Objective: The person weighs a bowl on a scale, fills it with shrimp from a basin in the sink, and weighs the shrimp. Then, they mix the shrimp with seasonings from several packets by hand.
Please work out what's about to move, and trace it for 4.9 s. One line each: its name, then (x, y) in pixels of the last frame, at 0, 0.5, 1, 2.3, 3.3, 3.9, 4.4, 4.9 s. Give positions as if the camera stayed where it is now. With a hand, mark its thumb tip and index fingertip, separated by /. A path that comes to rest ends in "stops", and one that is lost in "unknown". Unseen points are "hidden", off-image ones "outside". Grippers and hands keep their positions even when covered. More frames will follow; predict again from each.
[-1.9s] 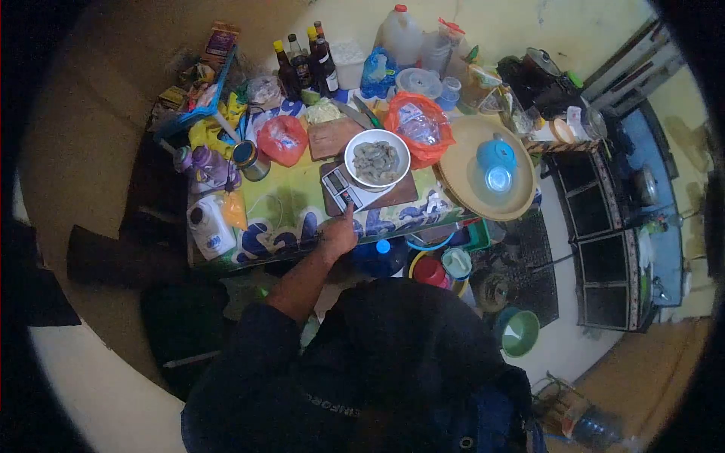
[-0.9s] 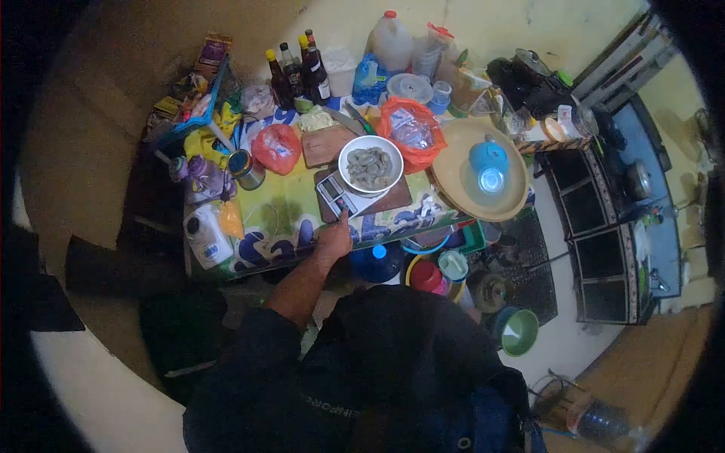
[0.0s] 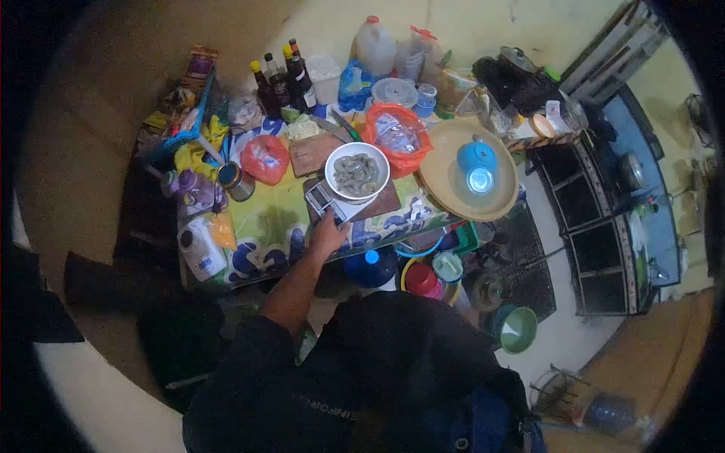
white bowl: (357, 172) (359, 169) (444, 209) (626, 386) (653, 280) (656, 253) stops
bright green plastic basin: hidden (640, 271) (640, 271) (640, 271) (640, 271) (643, 265) (653, 263) (649, 267)
pile of raw shrimp: (356, 176) (359, 172) (443, 211) (620, 379) (647, 280) (650, 253) stops
left hand: (347, 223)/(332, 207) (352, 184)/(353, 189) (424, 227)/(428, 219) (615, 389)/(615, 379) (644, 286)/(641, 279) (649, 262)/(644, 258) (651, 259)/(647, 254) (647, 256)/(644, 247)
right hand: (475, 359)/(475, 362) (481, 396)/(480, 395) (438, 440)/(444, 438) (609, 386)/(617, 377) (648, 289)/(646, 288) (645, 271)/(644, 272) (652, 271)/(651, 270) (649, 279)/(649, 280)

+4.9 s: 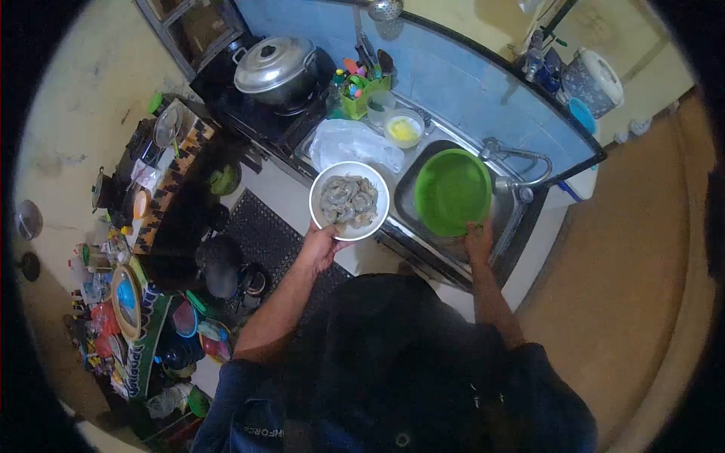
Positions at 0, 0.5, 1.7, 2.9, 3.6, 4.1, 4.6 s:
white bowl: (349, 200) (413, 162) (365, 147) (347, 149) (285, 283) hidden hidden
bright green plastic basin: (453, 193) (437, 192) (441, 200) (437, 196) (258, 397) outside outside
pile of raw shrimp: (348, 202) (398, 166) (437, 205) (431, 203) (259, 404) outside outside
left hand: (339, 230)/(334, 206) (378, 186)/(376, 152) (350, 177)/(342, 163) (343, 165)/(329, 166) (288, 426)/(276, 413) outside outside
right hand: (470, 221)/(474, 219) (458, 215)/(459, 213) (474, 221)/(475, 222) (477, 213)/(479, 212) (266, 351)/(263, 345) (255, 382)/(256, 379) (200, 416)/(201, 414)

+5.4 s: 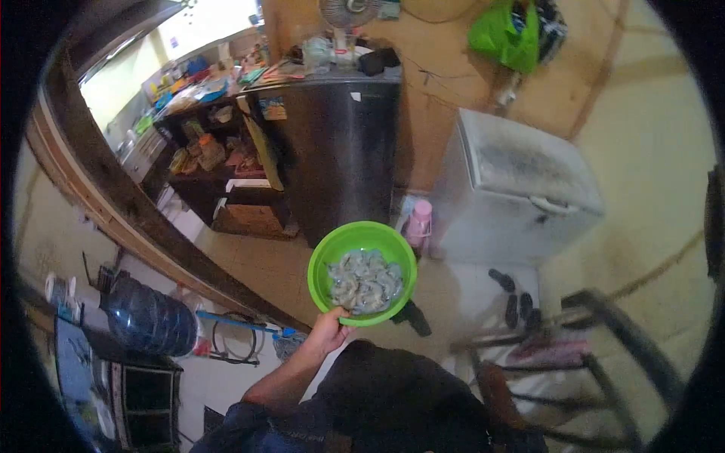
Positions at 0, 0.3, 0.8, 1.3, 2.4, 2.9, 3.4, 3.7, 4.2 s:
bright green plastic basin: (362, 273) (354, 265) (351, 295) (343, 383) (340, 343) (308, 280) (180, 235) (140, 207) (128, 193)
pile of raw shrimp: (365, 281) (357, 271) (354, 298) (348, 381) (343, 347) (313, 282) (183, 238) (144, 210) (129, 194)
dark refrigerator door: (338, 159) (338, 159) (372, 139) (353, 155) (363, 168) (357, 140) (331, 160) stops
left hand: (346, 310)/(350, 301) (348, 308)/(347, 302) (374, 333)/(360, 328) (387, 402)/(369, 401) (351, 384)/(342, 376) (323, 311)/(321, 310) (197, 251)/(193, 252) (146, 218)/(145, 221) (126, 202)/(127, 203)
right hand: (479, 368)/(479, 362) (479, 271)/(475, 261) (267, 128)/(268, 132) (266, 173)/(270, 169) (290, 204)/(298, 198) (278, 157)/(279, 151) (336, 210)/(338, 206) (310, 202)/(316, 200) (203, 168)/(207, 169)

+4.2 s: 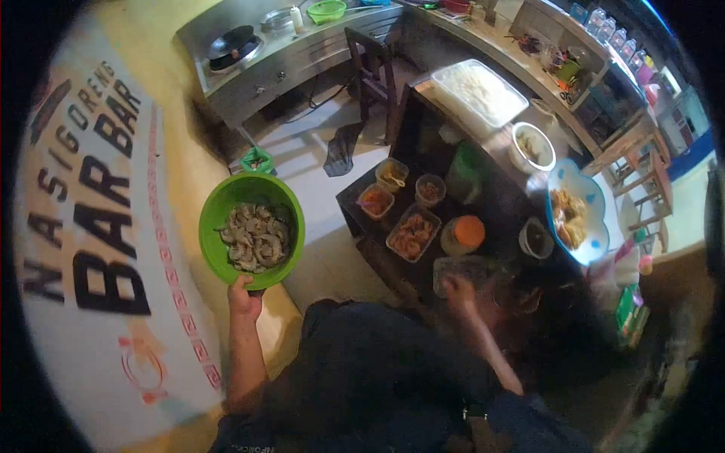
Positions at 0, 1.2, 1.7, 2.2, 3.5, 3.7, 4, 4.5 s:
bright green plastic basin: (252, 230) (291, 128) (298, 122) (316, 120) (428, 331) (438, 369) (445, 430) outside
pile of raw shrimp: (256, 237) (289, 128) (295, 123) (313, 122) (422, 322) (433, 359) (444, 416) outside
left hand: (248, 275)/(250, 265) (260, 141)/(268, 137) (266, 135)/(276, 128) (281, 131)/(291, 127) (393, 296)/(414, 300) (411, 331)/(435, 334) (432, 402)/(457, 400) outside
right hand: (446, 282)/(448, 274) (402, 177)/(404, 182) (386, 164)/(391, 165) (387, 157)/(389, 160) (412, 335)/(428, 331) (412, 372)/(447, 382) (437, 419)/(450, 429) outside

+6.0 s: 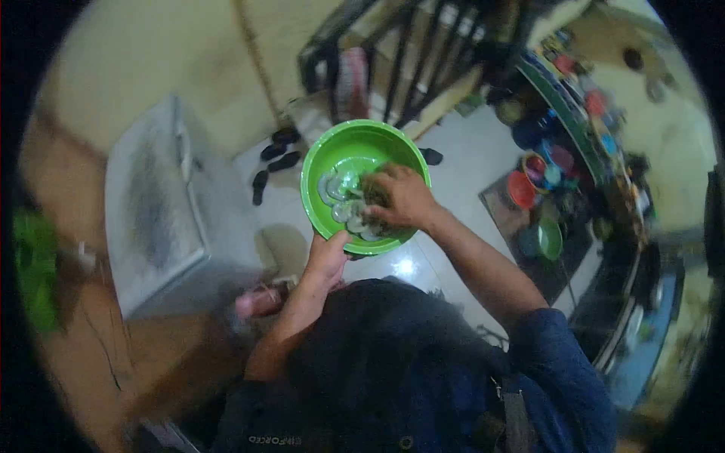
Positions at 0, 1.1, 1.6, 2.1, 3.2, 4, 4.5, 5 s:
bright green plastic basin: (365, 187) (591, 201) (613, 242) (638, 260) (650, 230) (638, 202) (633, 189) (628, 188)
pile of raw shrimp: (360, 207) (584, 196) (605, 239) (634, 258) (648, 232) (637, 202) (634, 190) (632, 188)
left hand: (351, 231)/(349, 212) (573, 199)/(575, 200) (604, 231)/(602, 234) (633, 258)/(631, 257) (648, 235)/(646, 234) (637, 211)/(634, 208) (633, 196)/(630, 196) (628, 193)/(627, 193)
right hand: (377, 210)/(372, 185) (575, 207)/(587, 200) (603, 235)/(608, 232) (633, 258)/(636, 254) (643, 233)/(643, 224) (638, 210)/(637, 201) (636, 190)/(635, 184) (637, 188)/(636, 184)

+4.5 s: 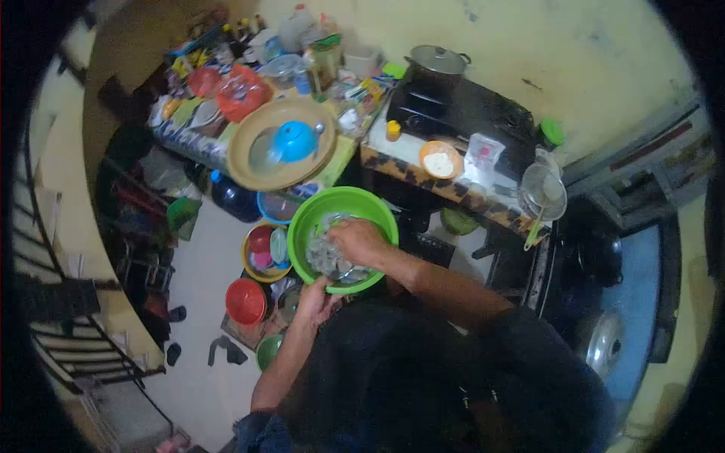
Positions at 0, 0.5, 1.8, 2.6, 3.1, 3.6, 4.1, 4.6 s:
bright green plastic basin: (342, 240) (376, 204) (361, 206) (356, 189) (376, 177) (382, 178) (373, 172) (371, 176)
pile of raw shrimp: (336, 249) (374, 206) (363, 210) (353, 193) (364, 189) (378, 196) (367, 187) (371, 189)
left hand: (329, 278)/(333, 272) (360, 235)/(360, 233) (347, 240)/(347, 234) (343, 228)/(339, 219) (363, 216)/(358, 205) (367, 214)/(363, 206) (363, 209)/(359, 200) (357, 215)/(351, 203)
right hand: (344, 244)/(329, 234) (390, 195)/(383, 186) (442, 175)/(439, 180) (437, 215)/(439, 200) (376, 201)/(368, 180) (372, 192)/(365, 175) (371, 192)/(365, 167) (364, 190)/(353, 163)

